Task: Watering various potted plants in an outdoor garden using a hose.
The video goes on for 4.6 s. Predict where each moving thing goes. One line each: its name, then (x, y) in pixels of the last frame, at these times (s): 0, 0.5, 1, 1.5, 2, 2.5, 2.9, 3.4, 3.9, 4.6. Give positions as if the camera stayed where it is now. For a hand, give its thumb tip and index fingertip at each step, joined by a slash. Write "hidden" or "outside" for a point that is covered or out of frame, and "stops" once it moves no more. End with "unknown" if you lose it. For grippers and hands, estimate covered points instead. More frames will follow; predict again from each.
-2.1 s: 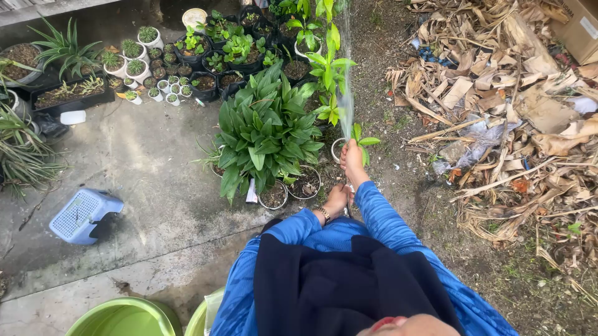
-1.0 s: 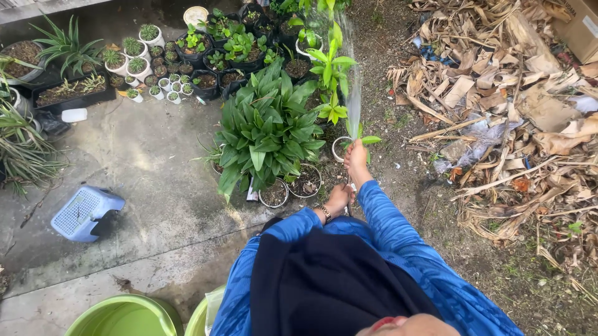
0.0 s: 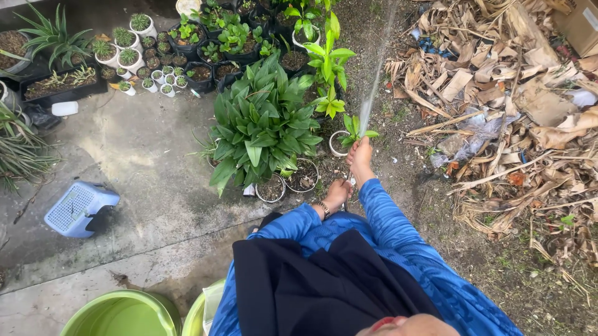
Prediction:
right hand: (364, 135)/(357, 146) (362, 137)/(355, 150) (342, 138)/(340, 151) stops

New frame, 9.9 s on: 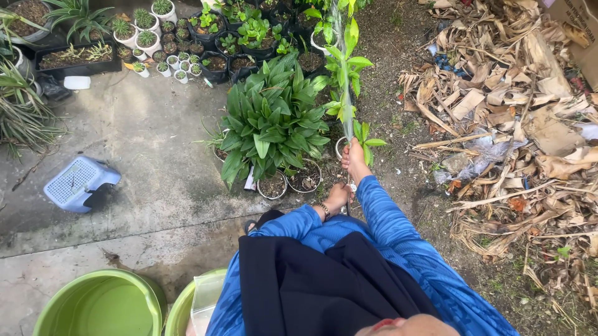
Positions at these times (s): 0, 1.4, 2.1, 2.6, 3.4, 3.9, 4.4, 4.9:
thin garden hose: (349, 179) (349, 179) (350, 179) (350, 180) (347, 184) (335, 196) (323, 203) (316, 213)
left hand: (350, 185)/(354, 188) (350, 185)/(354, 188) (351, 186)/(354, 189) (351, 186)/(354, 191) (349, 189)/(352, 194) (338, 200)/(341, 207) (325, 207)/(327, 212) (319, 215)/(320, 218)
right hand: (352, 137)/(348, 151) (353, 137)/(349, 150) (354, 138)/(350, 151) (355, 138)/(351, 152) (352, 144)/(348, 156) (341, 155)/(336, 168) (328, 162)/(324, 174) (324, 170)/(317, 183)

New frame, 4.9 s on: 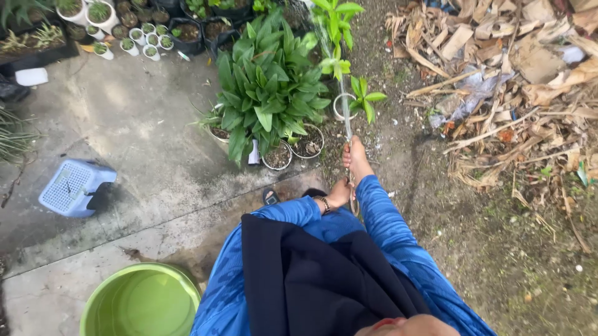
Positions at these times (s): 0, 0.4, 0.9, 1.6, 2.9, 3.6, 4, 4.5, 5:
thin garden hose: (351, 177) (361, 175) (377, 176) (381, 179) stops
left hand: (355, 179)/(356, 182) (364, 179)/(364, 181) (380, 183)/(381, 183) (385, 183)/(387, 187) stops
right hand: (353, 135)/(348, 149) (359, 134)/(357, 148) (375, 137)/(374, 151) (378, 139)/(377, 154) stops

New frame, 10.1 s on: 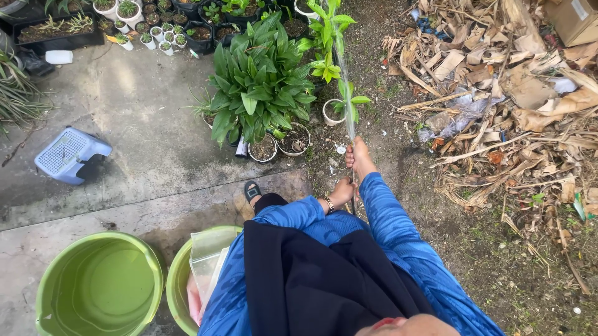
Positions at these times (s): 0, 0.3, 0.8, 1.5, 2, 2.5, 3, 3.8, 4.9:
right hand: (355, 136)/(352, 149) (353, 137)/(351, 150) (352, 137)/(350, 150) (353, 139)/(350, 152) (353, 140)/(351, 153) (353, 141)/(350, 155) (350, 142)/(346, 157) (349, 144)/(346, 158) (351, 148)/(348, 159)

